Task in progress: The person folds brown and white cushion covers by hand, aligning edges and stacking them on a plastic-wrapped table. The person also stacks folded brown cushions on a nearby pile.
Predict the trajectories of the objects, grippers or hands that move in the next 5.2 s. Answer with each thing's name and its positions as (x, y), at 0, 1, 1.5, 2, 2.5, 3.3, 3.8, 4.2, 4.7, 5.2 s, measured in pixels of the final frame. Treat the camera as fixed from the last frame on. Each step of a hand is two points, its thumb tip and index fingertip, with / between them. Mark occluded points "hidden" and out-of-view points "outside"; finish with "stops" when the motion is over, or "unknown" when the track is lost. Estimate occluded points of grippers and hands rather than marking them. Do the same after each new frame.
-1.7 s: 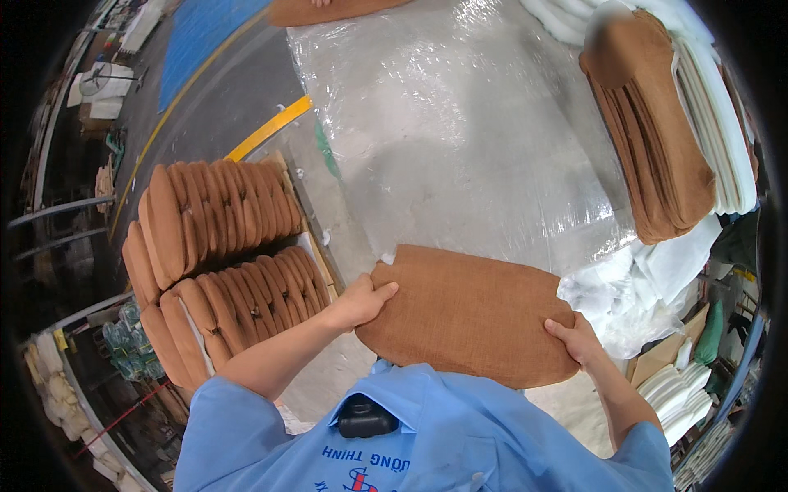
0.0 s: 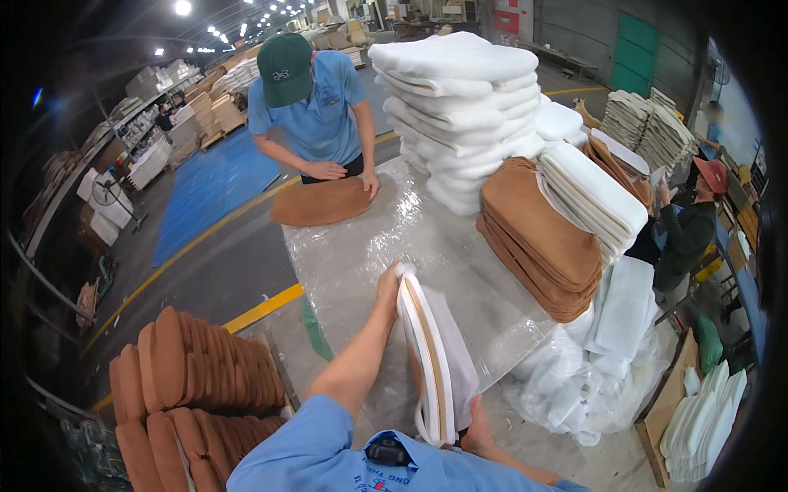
brown cushion with white padded insert: (433, 354) (442, 349) (445, 344) (453, 343) (402, 361) (406, 368) (435, 370) (442, 370) (420, 354) (413, 356)
small white batting scrap: hidden hidden hidden hidden hidden hidden hidden (379, 304) (337, 339) hidden
left hand: (399, 254)/(413, 262) (423, 241)/(455, 255) (419, 247)/(438, 257) (421, 250)/(437, 256) (319, 299)/(320, 305) (306, 337)/(308, 337) (373, 311)/(371, 304) (411, 315)/(414, 306) (337, 335)/(338, 332) (318, 290)/(318, 290)
right hand: (489, 393)/(468, 388) (445, 263)/(442, 260) (456, 251)/(454, 247) (438, 250)/(442, 247) (515, 333)/(509, 334) (488, 395)/(482, 391) (428, 296)/(409, 294) (430, 289)/(422, 276) (408, 345)/(416, 301) (412, 357)/(420, 318)

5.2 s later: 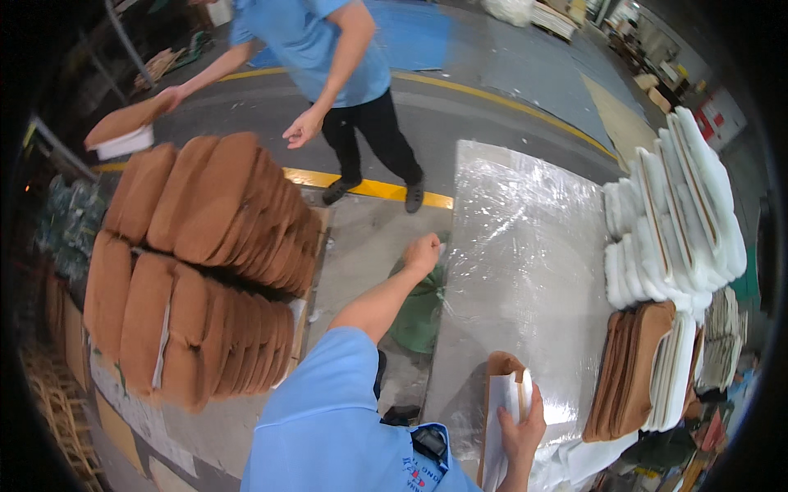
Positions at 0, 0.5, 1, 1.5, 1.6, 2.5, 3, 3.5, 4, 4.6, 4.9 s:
brown cushion with white padded insert: (502, 412) (500, 408) (512, 414) (529, 381) (528, 381) (528, 383) (532, 386) (535, 385) (543, 391) (545, 385) (550, 376)
left hand: (438, 245)/(436, 244) (432, 263)/(437, 247) (515, 402)/(514, 393) (562, 335)/(562, 333) (556, 334)/(554, 332) (555, 310)/(541, 295) (563, 310)/(553, 310) (613, 256)/(608, 275) (627, 311)/(608, 333) (569, 302)/(577, 310) (571, 304)/(575, 305)
right hand: (502, 413)/(534, 385) (497, 412)/(528, 389) (516, 392)/(537, 363) (555, 328)/(563, 309) (552, 324)/(559, 308) (567, 292)/(562, 287) (566, 302)/(561, 291) (565, 311)/(559, 309) (566, 331)/(559, 330) (573, 339)/(570, 336) (590, 336)/(584, 327)

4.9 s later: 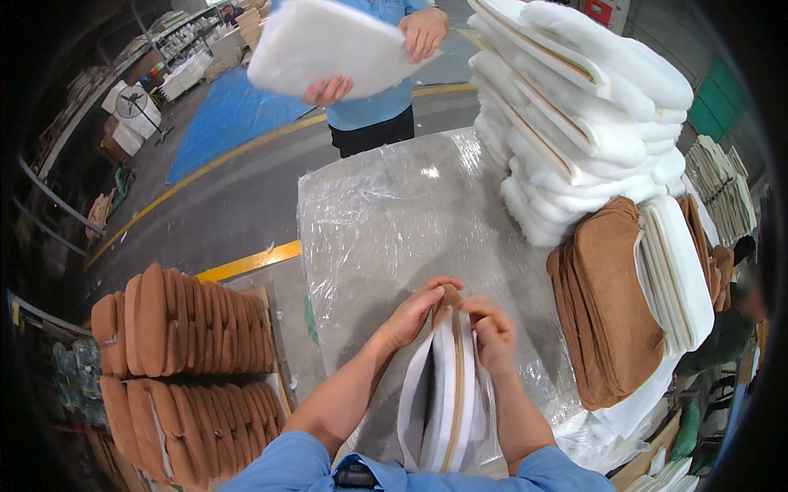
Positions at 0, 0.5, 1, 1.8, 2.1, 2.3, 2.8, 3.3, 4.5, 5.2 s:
left hand: (442, 286)/(460, 281) (443, 245)/(454, 245) (450, 240)/(458, 246) (493, 217)/(509, 241) (530, 260)/(531, 287) (528, 274)/(529, 294) (448, 280)/(469, 280) (451, 290)/(460, 285) (403, 443)/(396, 418) (495, 288)/(501, 278)
right hand: (481, 314)/(468, 308) (469, 225)/(439, 216) (473, 255)/(454, 228) (440, 293)/(436, 292) (448, 303)/(441, 305) (448, 314)/(441, 316) (459, 321)/(453, 324) (467, 347)/(464, 334) (509, 277)/(483, 283) (509, 293)/(503, 303)

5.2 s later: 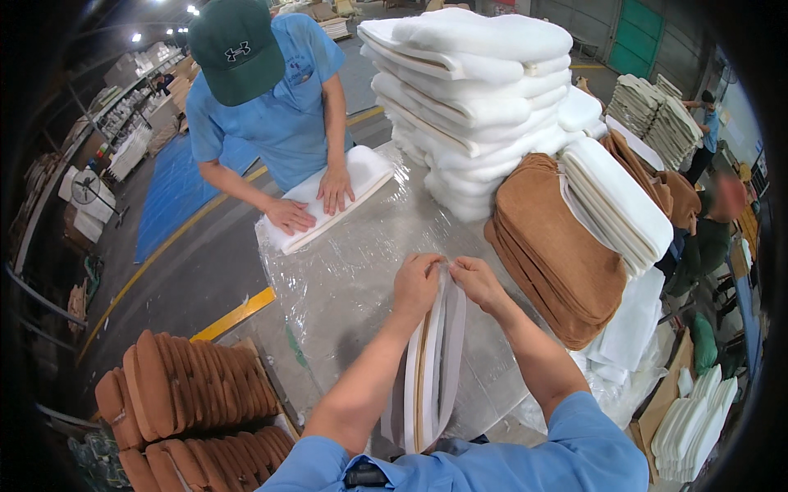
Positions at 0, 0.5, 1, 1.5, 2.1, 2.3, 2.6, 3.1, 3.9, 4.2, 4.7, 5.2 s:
brown cushion with white padded insert: (427, 359) (434, 362) (436, 361) (433, 362) (453, 360) (459, 357) (455, 364) (436, 354) (436, 357) (441, 356) (436, 352) (430, 355)
left hand: (435, 265)/(439, 255) (440, 263)/(443, 256) (442, 258)/(443, 257) (434, 261)/(433, 246) (282, 333)/(285, 331) (287, 330)/(288, 331) (311, 339)/(308, 339) (267, 323)/(258, 316) (443, 264)/(450, 262) (441, 274)/(447, 273) (427, 274)/(432, 273) (417, 273)/(422, 270)
right hand: (451, 267)/(449, 277) (452, 268)/(451, 277) (454, 252)/(457, 251) (442, 245)/(441, 249) (446, 261)/(444, 244) (446, 260)/(444, 246) (450, 265)/(449, 251) (454, 283)/(467, 265) (444, 286)/(451, 290) (443, 303)/(454, 305) (456, 252)/(448, 263) (439, 239)/(416, 258)

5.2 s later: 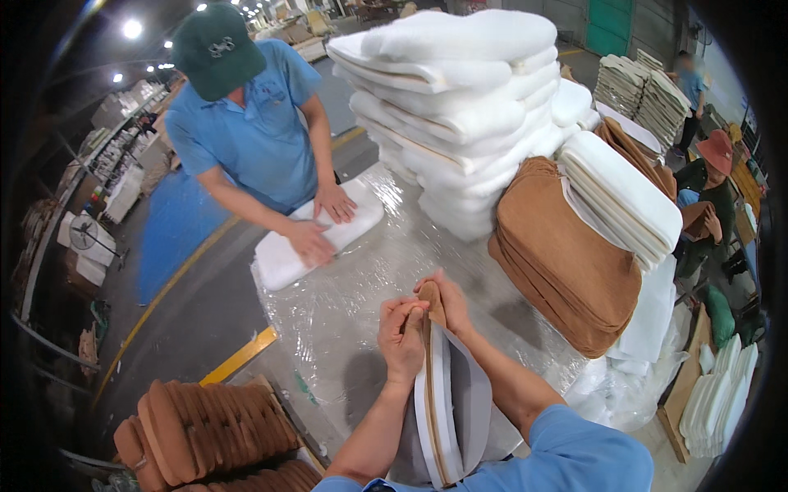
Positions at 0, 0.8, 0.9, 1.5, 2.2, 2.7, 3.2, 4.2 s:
brown cushion with white padded insert: (443, 391) (437, 483) (437, 483) outside (434, 451) (402, 467) (449, 481) outside
left hand: (420, 309)/(426, 305) (384, 478)/(408, 413) (384, 478)/(409, 415) (421, 479)/(428, 395) (352, 375)/(388, 358) (396, 311)/(428, 335) (442, 405)/(444, 378) outside/(430, 434)
right hand: (441, 267)/(419, 289) (513, 444)/(463, 388) (513, 444)/(464, 390) outside/(465, 415) (481, 490)/(464, 421) outside/(440, 438) (467, 466)/(489, 422) outside

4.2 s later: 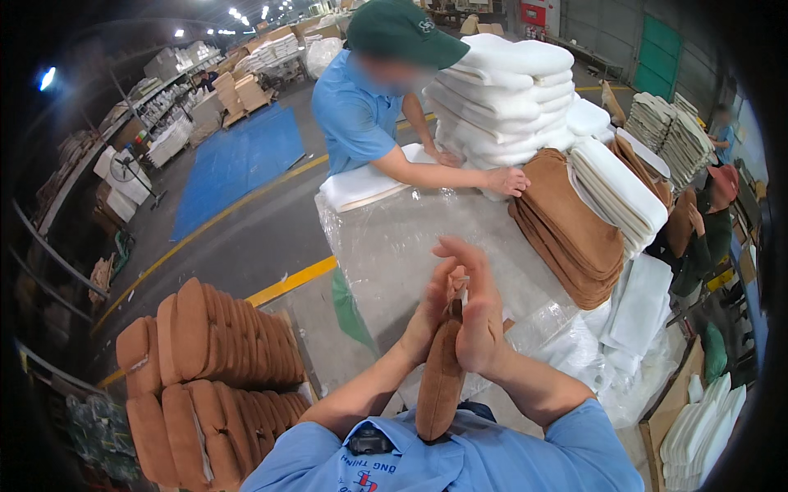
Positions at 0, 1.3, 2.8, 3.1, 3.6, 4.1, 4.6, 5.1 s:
brown cushion with white padded insert: (443, 367) (424, 389) (426, 390) (406, 391) (413, 315) (437, 282) (408, 278) (367, 286)
left hand: (432, 283)/(464, 256) (422, 347)/(461, 334) (425, 352)/(459, 320) (418, 357)/(435, 298) (389, 239)/(407, 257) (421, 211)/(436, 227) (377, 210)/(391, 222) (312, 224)/(322, 239)
right hand: (482, 303)/(444, 243) (440, 359)/(448, 356) (458, 337)/(445, 355) (431, 311)/(419, 328) (493, 323)/(476, 320) (420, 323)/(461, 279) (420, 328)/(446, 296) (414, 332)/(433, 303)

